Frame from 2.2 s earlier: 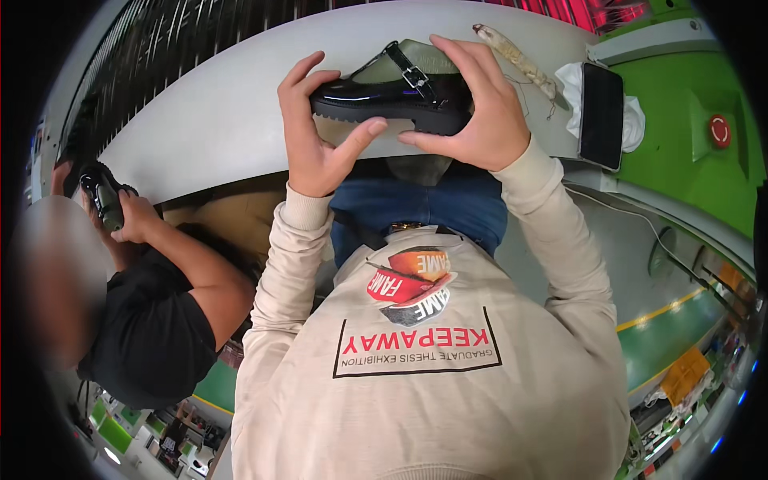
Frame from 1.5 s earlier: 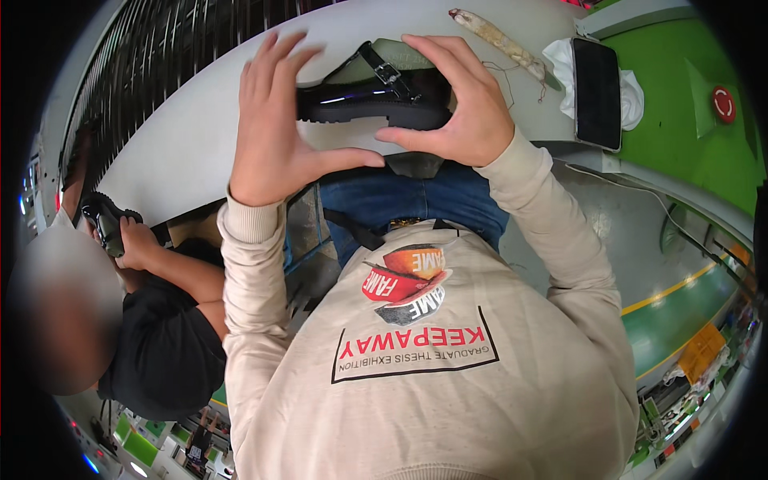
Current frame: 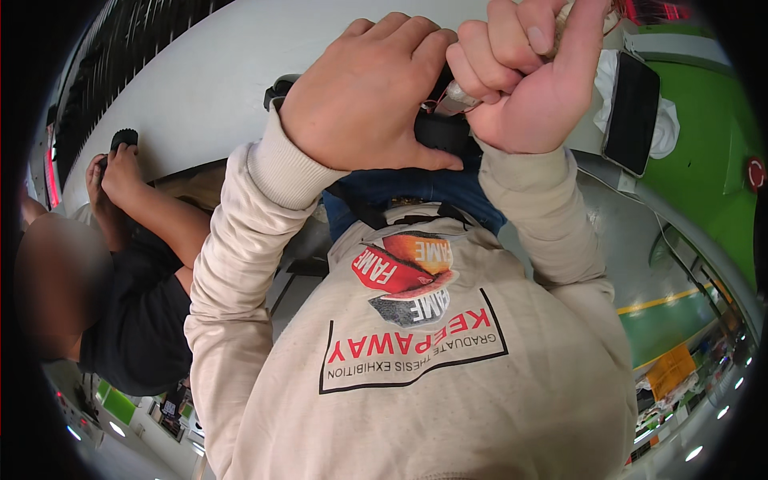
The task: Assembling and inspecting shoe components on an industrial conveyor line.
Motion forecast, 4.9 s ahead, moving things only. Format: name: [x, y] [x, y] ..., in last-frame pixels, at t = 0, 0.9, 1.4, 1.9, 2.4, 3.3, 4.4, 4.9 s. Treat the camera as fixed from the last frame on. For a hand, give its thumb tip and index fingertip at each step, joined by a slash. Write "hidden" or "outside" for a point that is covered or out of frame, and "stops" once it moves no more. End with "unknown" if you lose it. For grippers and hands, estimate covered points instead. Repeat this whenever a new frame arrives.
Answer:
black patent buckle shoe on green last: [426, 114] [432, 104] [401, 76] [397, 75] [391, 73] hidden hidden hidden
tape-wrapped scraper tool: [462, 94] [504, 47] [522, 28] stops
left hand: [447, 146]/[451, 51] [442, 153]/[465, 44] [430, 116]/[378, 3] [421, 107]/[374, 6] [417, 110]/[364, 6] unknown
right hand: outside/[552, 48] outside [590, 90]/[649, 78] [589, 84]/[636, 62] [595, 93]/[630, 76] unknown

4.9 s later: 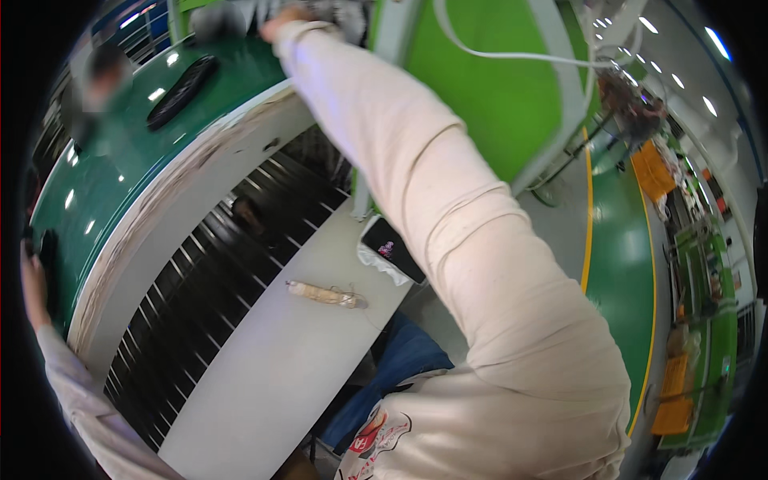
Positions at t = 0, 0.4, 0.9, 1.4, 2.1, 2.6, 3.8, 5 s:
black patent buckle shoe on green last: [48, 245] [46, 299] [46, 299] [46, 299] hidden hidden hidden hidden
black rubber sole: [222, 20] [113, 75] [248, 339] [276, 351] [282, 346] [286, 341] [281, 346] [275, 363]
black patent shoe upper on green last: hidden hidden hidden hidden hidden hidden [328, 298] [331, 379]
right hand: [276, 15]/[295, 14] [200, 35]/outside [254, 337]/[244, 319] [280, 343]/[271, 325] [256, 235]/[260, 217] [316, 150]/[319, 127] [346, 333]/[329, 304] [369, 404]/[338, 352]

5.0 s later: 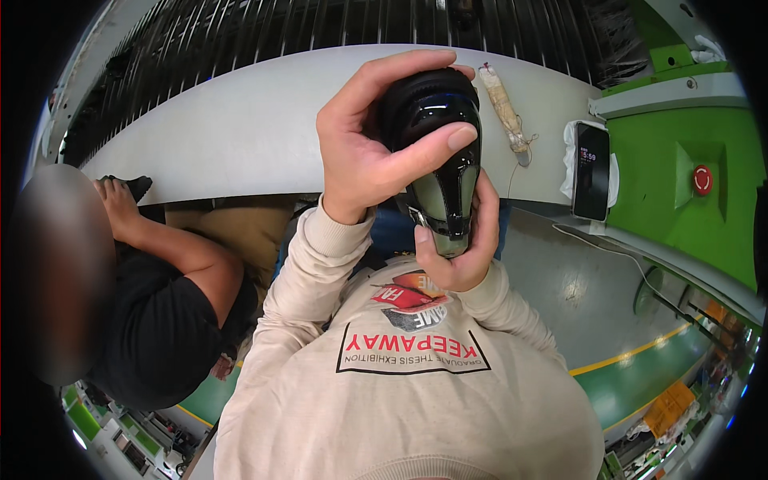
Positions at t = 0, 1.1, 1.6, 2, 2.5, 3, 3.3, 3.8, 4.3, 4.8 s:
black rubber sole: [426, 82] hidden [425, 80] [428, 82] [427, 86] [432, 92] [430, 79] [460, 85] [436, 93] [429, 99]
black patent shoe upper on green last: [442, 168] [436, 172] [436, 171] [438, 172] [438, 175] [446, 181] [455, 165] [514, 121] [497, 123] [487, 123]
right hand: [425, 235]/[469, 159] [422, 234]/[463, 160] [423, 233]/[464, 162] [423, 233]/[463, 162] [421, 235]/[464, 162] [427, 243]/[478, 162] [438, 232]/[485, 149] [516, 190]/[516, 134] [510, 189]/[501, 136] [497, 188]/[510, 113]

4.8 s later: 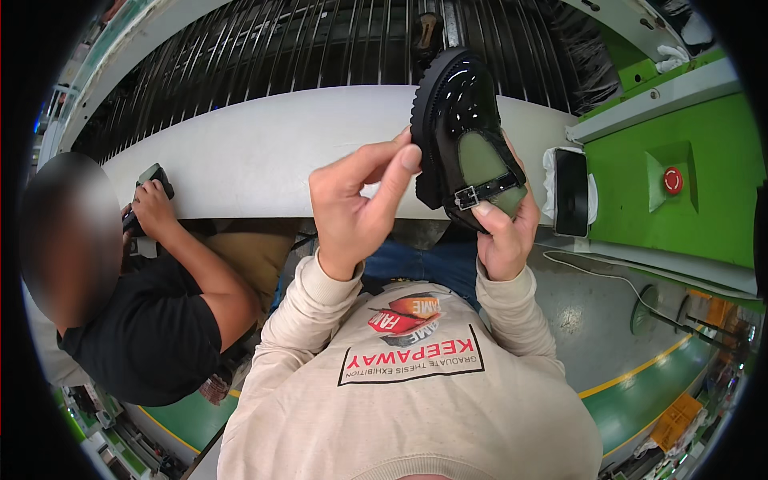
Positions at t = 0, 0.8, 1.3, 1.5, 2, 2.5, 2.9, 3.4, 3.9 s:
black rubber sole: [422, 132] [404, 159] [378, 107] [387, 178] [384, 258] [393, 228] [390, 151] [430, 115] [411, 119]
black patent shoe upper on green last: [470, 150] [447, 155] [420, 166] [375, 228] [370, 291] [374, 261] [398, 202] [388, 151] [384, 151]
left hand: [412, 158]/[406, 138] [385, 137]/[384, 122] [373, 153]/[361, 120] [321, 173]/[332, 153] [315, 238]/[344, 214] [321, 196]/[356, 193] [325, 171]/[376, 157] [414, 176]/[379, 115] [398, 176]/[367, 124]
right hand: [482, 206]/[492, 142] [475, 194]/[457, 159] [445, 227]/[461, 155] [388, 277]/[388, 213] [387, 244]/[384, 242] [400, 236]/[400, 209] [429, 257]/[428, 176] [427, 136]/[424, 56] [426, 83]/[368, 89]

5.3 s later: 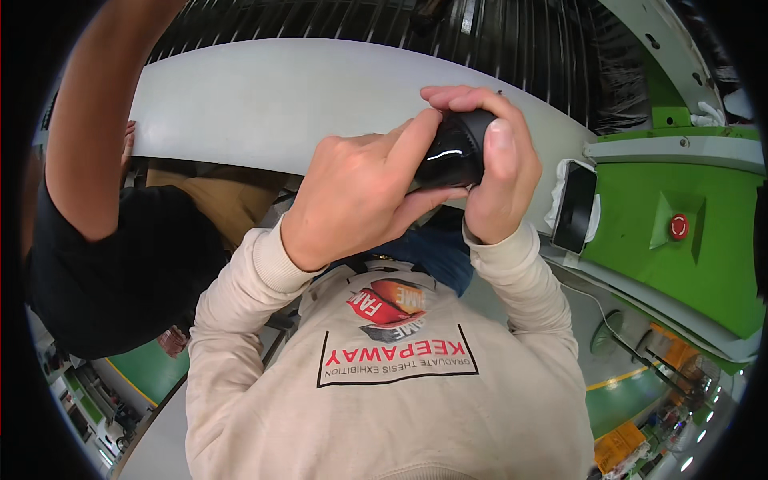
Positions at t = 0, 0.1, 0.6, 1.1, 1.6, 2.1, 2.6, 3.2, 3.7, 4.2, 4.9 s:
black rubber sole: [478, 134] [466, 139] [417, 182] [397, 192] [393, 198] [415, 191] [422, 198] [449, 182] [444, 189] [445, 183] [404, 150]
black patent shoe upper on green last: [446, 154] [427, 162] [409, 151] [413, 151] [405, 155] [412, 159] [419, 165] [439, 156] [431, 159] [433, 157] [415, 124]
left hand: [447, 194]/[442, 112] [429, 196]/[429, 123] [362, 171]/[392, 143] [413, 212]/[403, 134] [416, 213]/[405, 136] [406, 205]/[405, 144] [409, 211]/[417, 130] [414, 199]/[415, 118] [433, 189]/[453, 127] [437, 192]/[444, 138] [391, 162]/[386, 102]
right hand: [499, 116]/[454, 98] [455, 148]/[442, 114] [439, 191]/[440, 150] [417, 208]/[407, 173] [412, 197]/[411, 183] [440, 194]/[453, 165] [435, 203]/[459, 179] [444, 214]/[520, 127] [432, 198]/[452, 165] [428, 198]/[464, 152] [423, 167]/[461, 98]

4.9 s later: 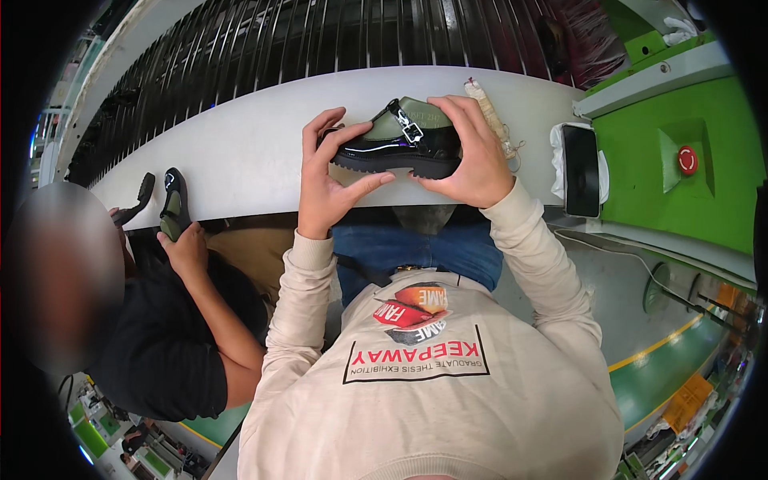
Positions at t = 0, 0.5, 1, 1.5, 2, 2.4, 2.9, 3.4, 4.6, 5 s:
black rubber sole: [396, 164] [395, 165] [398, 187] [450, 279] hidden hidden hidden hidden hidden hidden
black patent shoe upper on green last: [398, 137] [397, 137] [403, 158] [440, 246] hidden hidden hidden hidden hidden hidden
black patent shoe upper on green last: hidden hidden [556, 49] [556, 49] [556, 49] [549, 40] [544, 34] [542, 31] [604, 138] [626, 42]
left hand: [388, 178]/[365, 124] [391, 174]/[367, 128] [393, 196]/[372, 130] [431, 261]/[403, 136] unknown
right hand: [420, 174]/[433, 99] [410, 180]/[434, 101] [418, 203]/[434, 116] [466, 277]/[498, 195] [514, 295]/[525, 274] [542, 45]/[542, 29] [529, 43]/[556, 50] [533, 37]/[536, 19] [577, 191]/[565, 149] [617, 106]/[599, 55]

